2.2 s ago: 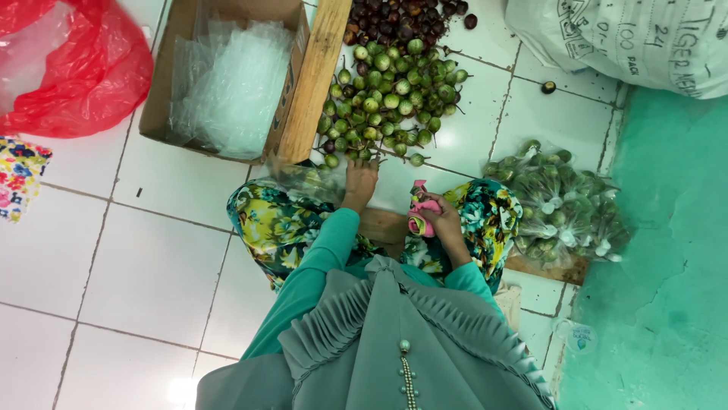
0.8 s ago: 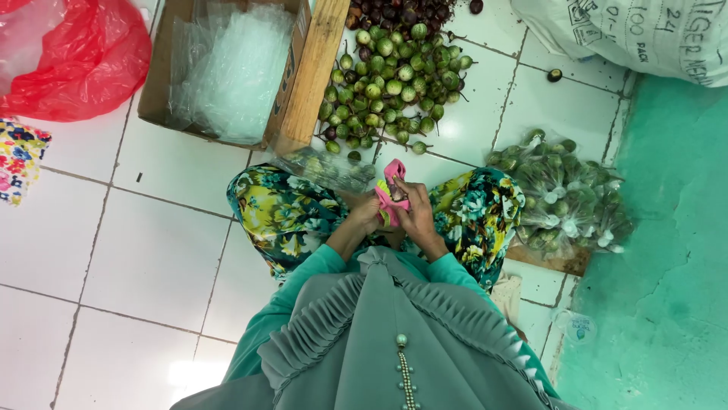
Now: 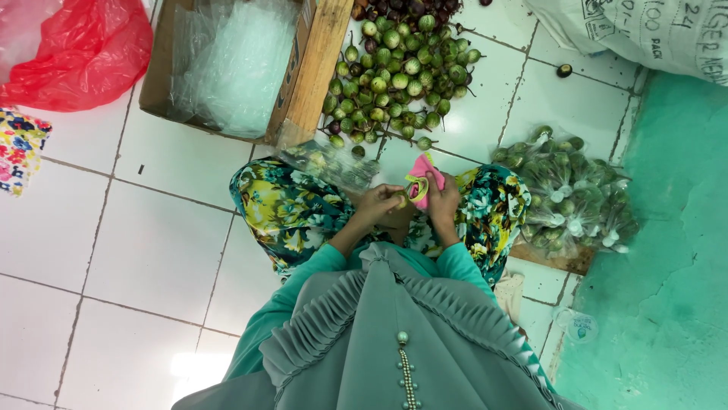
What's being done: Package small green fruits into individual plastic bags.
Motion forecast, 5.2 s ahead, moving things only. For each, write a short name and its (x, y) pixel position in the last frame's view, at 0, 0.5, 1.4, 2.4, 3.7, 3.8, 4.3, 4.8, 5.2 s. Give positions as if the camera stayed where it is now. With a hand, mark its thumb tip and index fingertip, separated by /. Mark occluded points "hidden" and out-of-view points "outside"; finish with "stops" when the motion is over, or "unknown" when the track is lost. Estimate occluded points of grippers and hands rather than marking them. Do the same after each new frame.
pink and yellow cloth: (423, 182) (399, 179) (399, 179) (399, 179) (399, 179) (399, 179) (399, 179) (399, 179) (417, 179)
clear plastic bag with green fruits: (328, 162) (328, 162) (328, 162) (328, 162) (340, 166) (354, 168) (322, 105) (357, 108) (357, 108)
small green fruit: (400, 202) (386, 208) (379, 195) (381, 184) (371, 177) hidden hidden hidden hidden
left hand: (402, 199)/(402, 188) (395, 215)/(384, 197) (384, 202)/(377, 182) (377, 191)/(371, 186) (360, 176)/(355, 174) (352, 168)/(347, 164) (321, 110)/(309, 101) (356, 161)/(355, 149) (368, 156)/(362, 145)
right hand: (428, 173)/(433, 176) (395, 196)/(393, 192) (391, 195)/(389, 193) (390, 186)/(383, 183) (376, 181)/(376, 172) (369, 178)/(371, 167) (343, 106)/(340, 103) (413, 121)/(409, 104) (409, 200)/(405, 181)

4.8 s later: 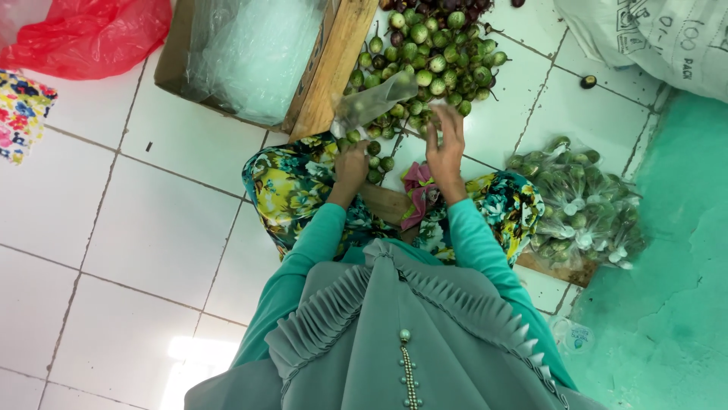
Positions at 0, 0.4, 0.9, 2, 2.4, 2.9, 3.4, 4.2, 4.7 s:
pink and yellow cloth: (420, 191) (431, 182) (410, 188) (459, 170) (463, 212) (463, 212) (463, 212) (429, 181) (421, 157)
clear plastic bag with green fruits: (375, 100) (375, 100) (375, 100) (375, 100) (375, 100) (374, 96) (361, 81) (376, 99) (376, 99)
small green fruit: hidden hidden hidden hidden (389, 177) (415, 84) hidden hidden hidden
left hand: (367, 155)/(366, 143) (380, 151)/(374, 139) (417, 186)/(416, 188) (398, 207)/(395, 205) (401, 187)/(392, 179) (394, 107)/(394, 94) (352, 83)/(356, 83) (383, 165)/(391, 153) (403, 177)/(400, 159)
right hand: (434, 121)/(432, 103) (416, 199)/(415, 179) (402, 196)/(412, 168) (439, 167)/(455, 158) (400, 167)/(394, 163) (423, 77)/(423, 80) (376, 69)/(368, 59) (417, 168)/(423, 149) (411, 179)/(420, 162)

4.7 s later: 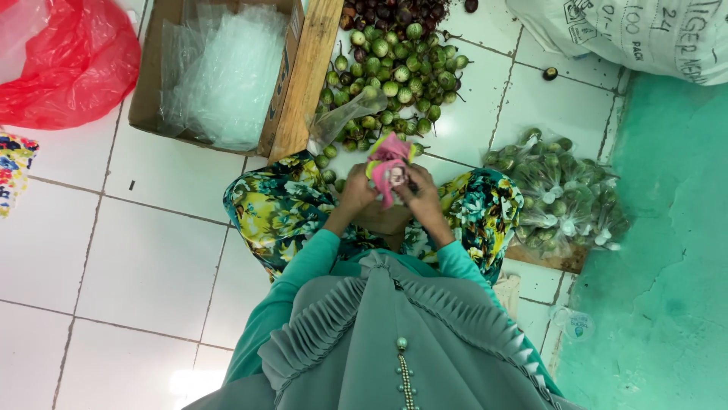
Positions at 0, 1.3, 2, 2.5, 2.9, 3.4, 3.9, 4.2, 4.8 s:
pink and yellow cloth: (389, 165) (395, 187) (315, 280) stops
clear plastic bag with green fruits: (347, 114) (347, 114) (347, 114) (342, 118) (341, 117) (323, 119) (321, 127) (317, 131) (302, 137)
small green fruit: hidden (370, 184) (371, 172) (391, 106) (363, 108) (327, 110) hidden hidden hidden
left hand: (386, 187)/(381, 170) (367, 173)/(369, 184) (368, 159)/(372, 175) (368, 123)/(366, 106) (332, 113)/(338, 109) (312, 125)/(312, 123) (316, 125)/(308, 128) (312, 126)/(307, 128) (306, 127)/(279, 84)
right hand: (393, 188)/(399, 170) (427, 178)/(428, 163) (382, 171)/(381, 158) (404, 107)/(401, 101) (338, 105)/(346, 103) (335, 90)/(338, 100) (316, 118)/(328, 119) (311, 119)/(325, 127) (325, 154)/(333, 143)

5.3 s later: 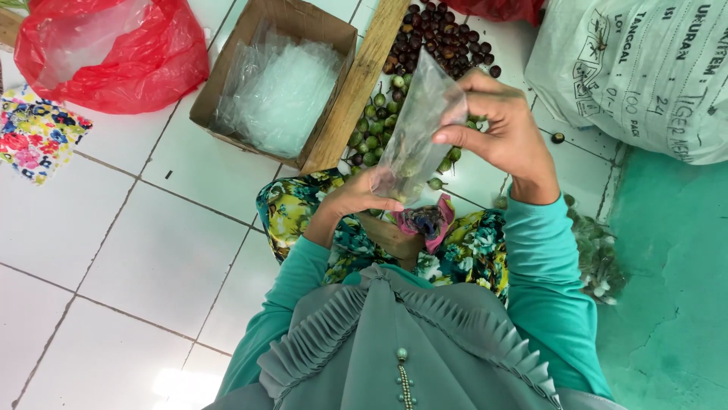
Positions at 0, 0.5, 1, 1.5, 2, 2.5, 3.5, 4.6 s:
clear plastic bag with green fruits: (419, 131) (434, 150) (428, 166) (417, 169) (407, 203) (407, 214) (394, 233) (398, 216)
left hand: (401, 207)/(413, 169) (399, 204)/(404, 185) (413, 223)/(407, 189) (413, 191)/(416, 200) (416, 237)/(423, 197) (408, 238)/(421, 235) (405, 244)/(393, 250) (395, 219)/(393, 235)
right hand: (435, 139)/(441, 128) (471, 148)/(489, 141) (449, 176)/(467, 173) (416, 174)/(425, 166) (399, 205)/(399, 201) (418, 190)/(421, 183) (405, 211)/(403, 208) (454, 179)/(453, 170)

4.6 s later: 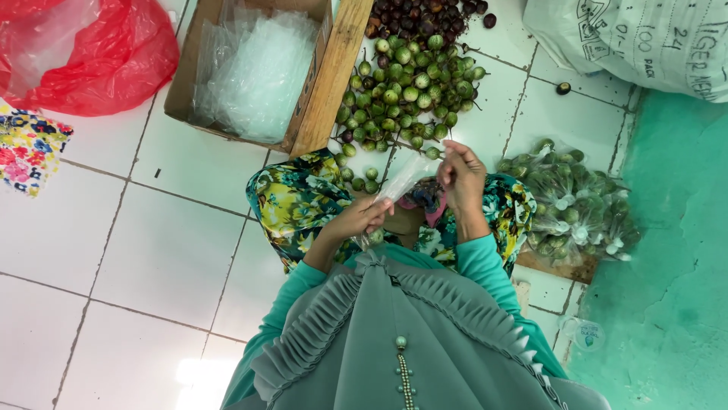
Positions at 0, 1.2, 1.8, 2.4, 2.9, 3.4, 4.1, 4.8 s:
clear plastic bag with green fruits: (392, 196) (396, 192) (365, 236) (387, 209) (379, 202) (381, 206) (378, 201) (384, 204)
left hand: (389, 200)/(389, 216) (388, 197)/(391, 209) (388, 216)/(385, 228) (387, 209)/(398, 195) (375, 186)/(382, 182) (384, 202)/(378, 198) (379, 195)/(376, 192) (386, 207)/(390, 186)
right hand: (448, 151)/(446, 140) (393, 181)/(396, 185) (394, 218)/(381, 201) (396, 190)/(397, 202) (384, 194)/(382, 191) (385, 198)/(384, 193) (380, 198)/(378, 180) (394, 186)/(390, 181)

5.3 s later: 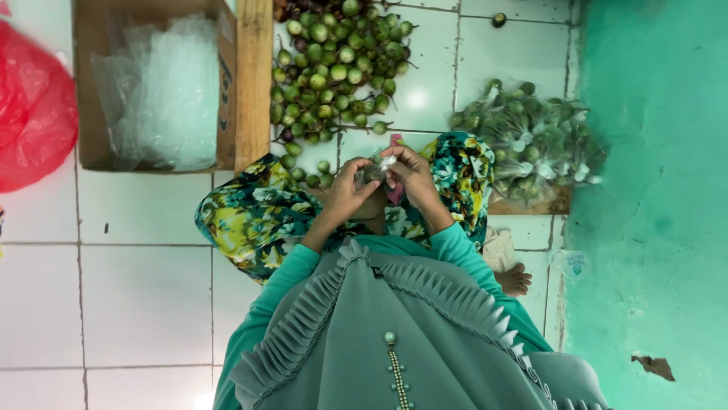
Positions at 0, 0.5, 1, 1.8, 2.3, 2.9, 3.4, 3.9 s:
pink and yellow cloth: (395, 182) (395, 182) (395, 182) (395, 182) (371, 182) (360, 185) stops
clear plastic bag with green fruits: (375, 172) (478, 160) (557, 143) (540, 139) stops
left hand: (379, 184)/(368, 163) (490, 170)/(492, 151) (550, 154)/(582, 138) (410, 151)/(418, 140) (369, 190)/(366, 176) (341, 198)/(347, 184) (197, 146)/(186, 138) (189, 133)/(179, 128)
right hand: (388, 164)/(383, 153) (516, 165)/(516, 151) (592, 160)/(600, 151) (456, 154)/(452, 141) (371, 179)/(362, 178) (343, 184)/(337, 177) (201, 147)/(195, 139) (205, 142)/(214, 143)

